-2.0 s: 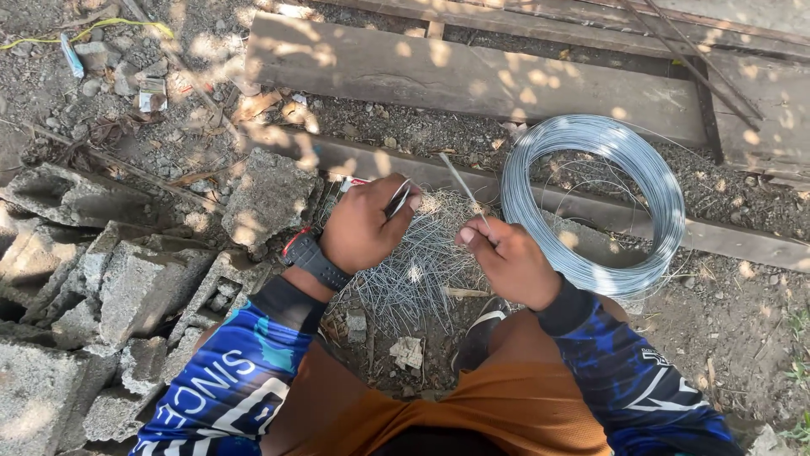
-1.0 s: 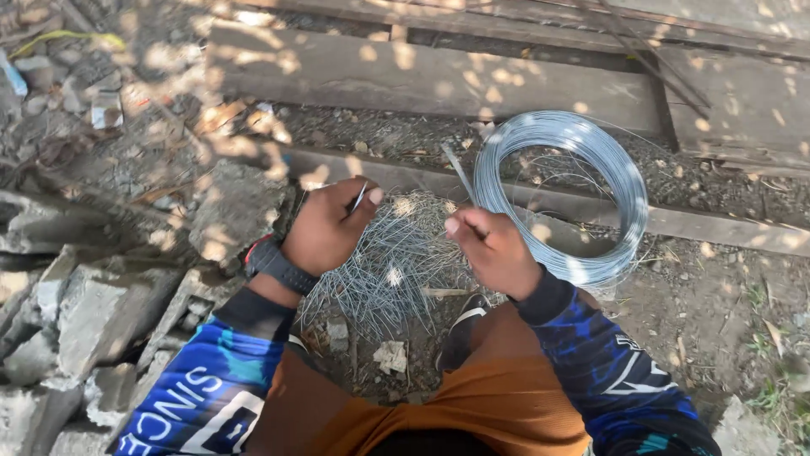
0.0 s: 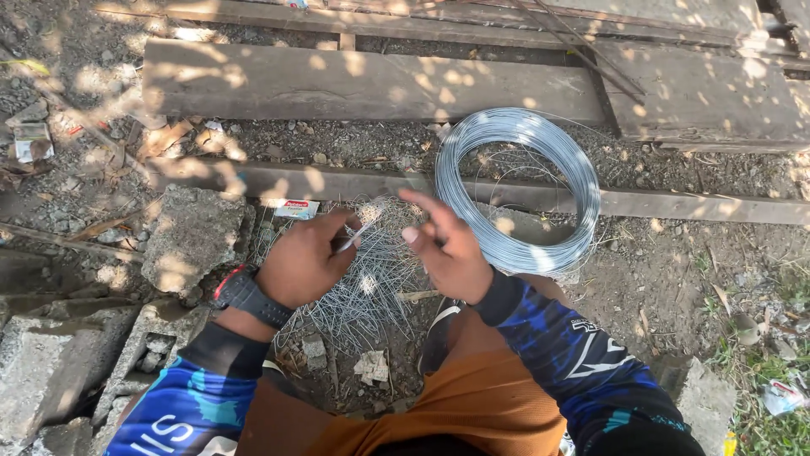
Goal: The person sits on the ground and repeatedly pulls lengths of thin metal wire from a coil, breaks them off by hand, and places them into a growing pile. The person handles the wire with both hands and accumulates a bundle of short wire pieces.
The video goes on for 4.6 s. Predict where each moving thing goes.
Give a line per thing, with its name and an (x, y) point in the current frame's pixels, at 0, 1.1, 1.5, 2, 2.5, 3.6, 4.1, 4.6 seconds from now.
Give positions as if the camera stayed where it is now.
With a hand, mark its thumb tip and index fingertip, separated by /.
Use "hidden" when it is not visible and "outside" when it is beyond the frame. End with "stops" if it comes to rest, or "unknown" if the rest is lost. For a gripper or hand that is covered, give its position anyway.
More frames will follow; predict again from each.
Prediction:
bundle of bent wire pieces: (424, 251) (409, 265) (417, 265) (390, 273) (401, 259) (462, 259) (443, 264) (437, 282)
small bunch of short wires: (347, 241) (306, 233) (374, 246) hidden hidden hidden hidden hidden
left hand: (351, 245)/(356, 230) (337, 241)/(340, 230) (388, 275)/(372, 252) (377, 238)/(382, 229) (371, 192)/(379, 192) (370, 320)/(359, 327) (344, 308)/(337, 309) (291, 302)/(286, 288)
right hand: (413, 233)/(408, 193) (394, 255)/(388, 262) (408, 245)/(396, 210) (386, 249)/(379, 258) (402, 223)/(401, 242) (475, 223)/(472, 258) (457, 223)/(456, 258) (443, 236)/(440, 265)

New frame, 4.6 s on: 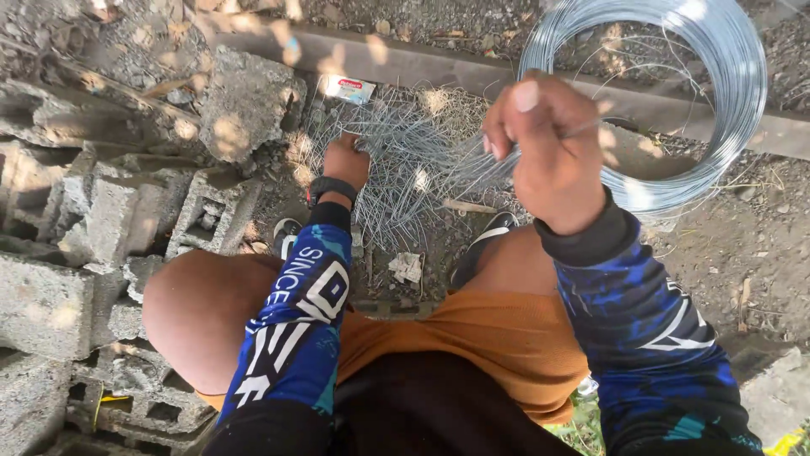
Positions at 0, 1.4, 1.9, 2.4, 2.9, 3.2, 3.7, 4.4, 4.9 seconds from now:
bundle of bent wire pieces: (494, 157) (451, 140) (483, 136) (483, 140) (487, 161) (476, 136) (468, 156) (478, 141) (489, 142)
handful of short wires: hidden (411, 55) (341, 9) (376, 53) (367, 41) (374, 46) (386, 47) (403, 74) (451, 100)
left hand: (360, 154)/(358, 139) (441, 82)/(443, 51) (371, 46)/(370, 38) (373, 68)/(377, 39) (380, 57)/(374, 27) (379, 67)/(379, 37) (385, 69)/(385, 24) (400, 91)/(408, 43) (427, 125)/(441, 74)
right hand: (519, 90)/(506, 135) (431, 83)/(438, 57) (491, 75)/(466, 65) (467, 102)/(444, 76) (485, 100)/(462, 117) (482, 99)/(465, 121) (457, 135)/(460, 155) (457, 114)/(446, 94) (502, 99)/(488, 78)

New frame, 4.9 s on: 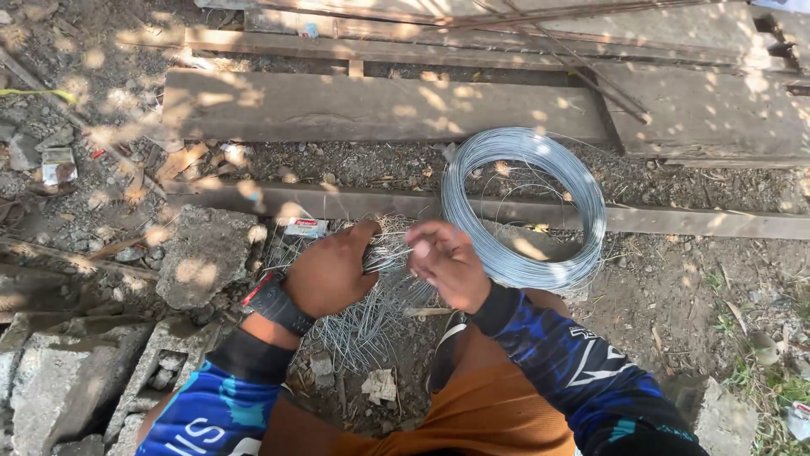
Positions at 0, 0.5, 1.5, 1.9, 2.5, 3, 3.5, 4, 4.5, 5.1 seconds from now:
bundle of bent wire pieces: (420, 276) (446, 263) (424, 273) (447, 256) (417, 271) (421, 268) (422, 264) (414, 266) (415, 264) (441, 257)
handful of short wires: (382, 252) (323, 223) (358, 244) (315, 210) (332, 234) (343, 239) (348, 236) (340, 231) (338, 229) (359, 245)
left hand: (368, 273)/(371, 236) (336, 232)/(334, 214) (351, 255)/(360, 222) (317, 226)/(313, 202) (344, 238)/(351, 226) (355, 249)/(355, 223) (360, 242)/(362, 224) (354, 235)/(352, 218) (355, 230)/(355, 217) (360, 254)/(358, 233)
right hand: (422, 246)/(408, 234) (467, 217)/(450, 213) (412, 248)/(405, 205) (503, 207)/(474, 220) (402, 254)/(390, 264) (404, 248)/(388, 243) (403, 249)/(386, 238) (397, 253)/(379, 249) (397, 251)/(381, 243) (500, 207)/(475, 184)

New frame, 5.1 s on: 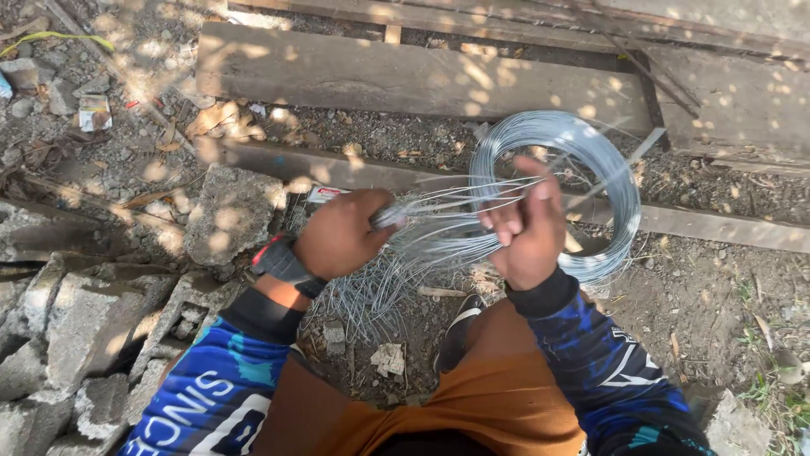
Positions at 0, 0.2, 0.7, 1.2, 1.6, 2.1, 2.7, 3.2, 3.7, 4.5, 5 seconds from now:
bundle of bent wire pieces: (475, 236) (490, 224) (446, 243) (447, 239) (447, 256) (457, 244) (470, 238) (445, 246) (444, 253) (459, 244) (475, 231)
handful of short wires: (390, 215) (349, 183) (355, 193) (374, 207) (381, 209) (352, 194) (336, 172) (366, 198) (385, 215) (371, 208) (358, 200)
left hand: (391, 225)/(390, 203) (357, 203)/(353, 188) (374, 193)/(371, 192) (385, 208)/(386, 191) (386, 219)/(385, 195) (363, 207)/(357, 196) (352, 178)/(352, 187) (379, 201)/(378, 200) (391, 222)/(393, 208) (368, 215)/(372, 204) (362, 204)/(361, 195)
right hand: (544, 189)/(520, 162) (553, 187)/(518, 183) (432, 229)/(420, 235) (430, 226)/(415, 210) (454, 222)/(433, 186) (516, 205)/(482, 184) (471, 201)/(458, 189) (427, 230)/(407, 213) (430, 233)/(418, 202) (486, 207)/(474, 208) (456, 213)/(469, 181)

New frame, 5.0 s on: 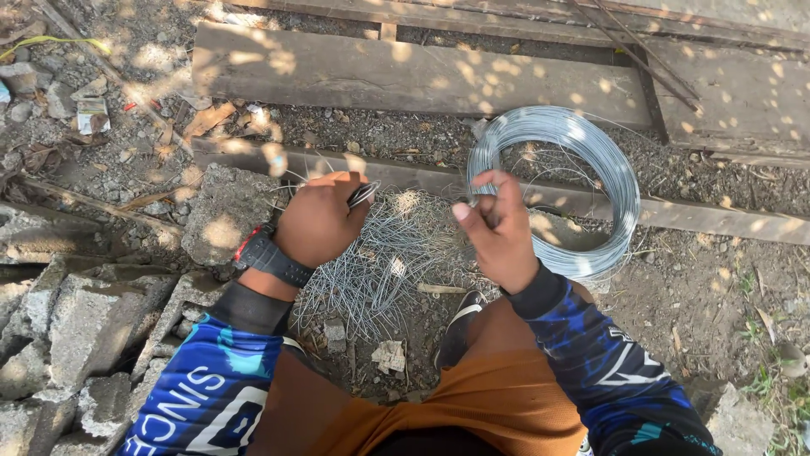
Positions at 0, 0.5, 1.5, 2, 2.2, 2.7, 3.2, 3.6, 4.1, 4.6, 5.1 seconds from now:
bundle of bent wire pieces: (478, 225) (469, 237) (449, 237) (456, 239) (466, 240) (462, 239) (449, 242) (445, 244) (455, 241) stops
handful of short wires: (362, 195) (365, 198) (368, 190) (393, 205) (377, 203) (375, 193) (372, 194) (376, 204) (387, 200) (389, 200) (392, 209)
left hand: (365, 199)/(365, 190) (371, 202)/(370, 193) (384, 195)/(383, 184) (392, 215)/(397, 193) (379, 210)/(381, 196) (386, 194)/(383, 196) (383, 191)/(386, 196) (387, 200)/(393, 191) (394, 206)/(391, 200) (401, 210)/(392, 203) (397, 226)/(390, 208)
right hand: (460, 207)/(473, 176) (462, 217)/(455, 218) (431, 225)/(432, 238) (449, 226)/(442, 179) (507, 214)/(481, 180) (448, 219)/(437, 228) (428, 235)/(429, 245) (425, 235)/(426, 244) (439, 220)/(429, 211) (439, 219)/(428, 213) (481, 202)/(465, 174)

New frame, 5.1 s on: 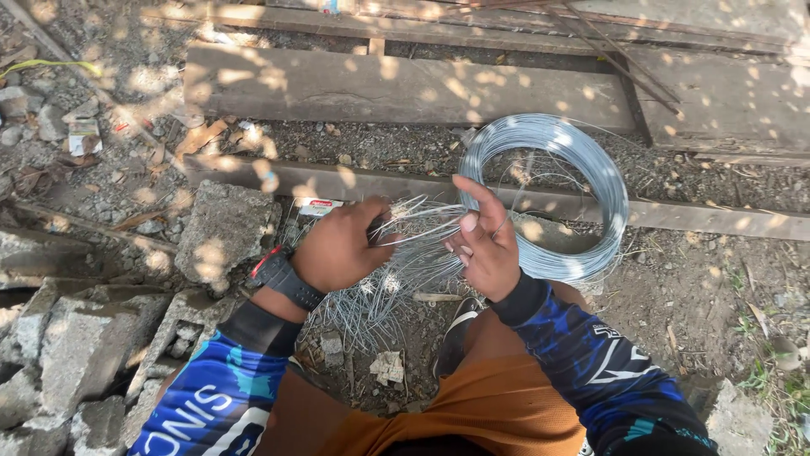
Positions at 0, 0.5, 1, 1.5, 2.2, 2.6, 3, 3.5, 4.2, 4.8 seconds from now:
bundle of bent wire pieces: (448, 258) (458, 240) (438, 251) (447, 257) (444, 251) (462, 227) (434, 269) (422, 270) (426, 269) (445, 268)
handful of short wires: (385, 225) (366, 203) (365, 201) (376, 206) (324, 204) (342, 204) hidden hidden hidden hidden
left hand: (391, 242)/(383, 224) (351, 221)/(357, 219) (360, 214)/(370, 210) (359, 218)/(371, 210) (323, 204)/(328, 198) (358, 204)/(365, 203) (373, 205)/(373, 204) (322, 205)/(363, 161) (346, 214)/(381, 179) (296, 176)/(357, 172)
right hand: (470, 216)/(454, 189) (493, 205)/(473, 207) (420, 238)/(409, 223) (442, 224)/(431, 195) (436, 233)/(431, 234) (510, 183)/(489, 206) (445, 235)/(434, 264) (407, 258)/(398, 240) (414, 255)/(401, 226) (462, 228)/(437, 245)

